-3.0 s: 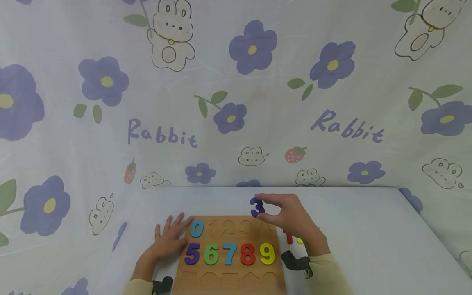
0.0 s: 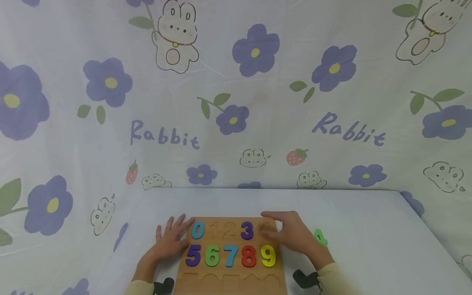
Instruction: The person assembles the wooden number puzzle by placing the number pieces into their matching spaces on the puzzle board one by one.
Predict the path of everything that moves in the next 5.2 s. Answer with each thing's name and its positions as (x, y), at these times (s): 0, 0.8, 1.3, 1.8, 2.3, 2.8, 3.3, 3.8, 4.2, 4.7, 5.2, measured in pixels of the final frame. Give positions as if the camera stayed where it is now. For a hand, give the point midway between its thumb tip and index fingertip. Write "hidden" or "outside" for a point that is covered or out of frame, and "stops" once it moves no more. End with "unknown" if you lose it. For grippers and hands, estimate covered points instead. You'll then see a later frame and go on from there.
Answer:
green number 4 piece: (321, 238) (321, 238) (321, 238) (320, 238) (320, 238) (312, 228) (289, 222) (272, 222) (267, 226) (266, 230) (266, 231)
right hand: (263, 217) (310, 224) (317, 228) (315, 230) (315, 230) (309, 220) (288, 215) (273, 215) (267, 217) (266, 222) (266, 222)

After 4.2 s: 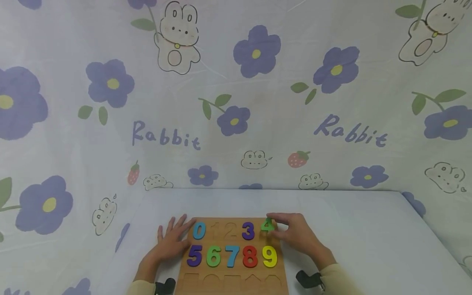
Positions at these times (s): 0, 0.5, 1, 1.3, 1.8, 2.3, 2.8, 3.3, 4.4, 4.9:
yellow number 2 piece: (307, 237) (307, 237) (307, 237) (307, 237) (307, 237) (307, 237) (307, 237) (306, 238) (288, 225) (258, 221)
right hand: (268, 218) (267, 222) (267, 223) (272, 222) (290, 224) (305, 228) (304, 228) (301, 229) (286, 217) (259, 213)

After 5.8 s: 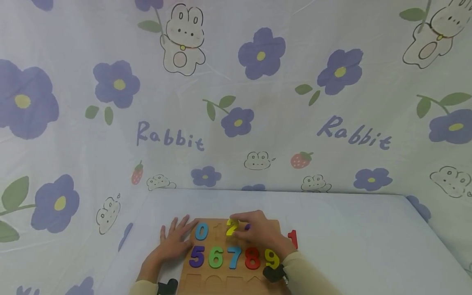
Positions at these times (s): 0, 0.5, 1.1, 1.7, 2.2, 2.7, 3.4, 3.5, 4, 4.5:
red number 1 piece: (294, 238) (294, 238) (294, 238) (294, 238) (294, 238) (294, 238) (292, 241) (291, 238) (260, 227) (226, 226)
right hand: (236, 218) (234, 223) (236, 223) (254, 220) (276, 225) (287, 228) (289, 229) (288, 227) (260, 218) (232, 218)

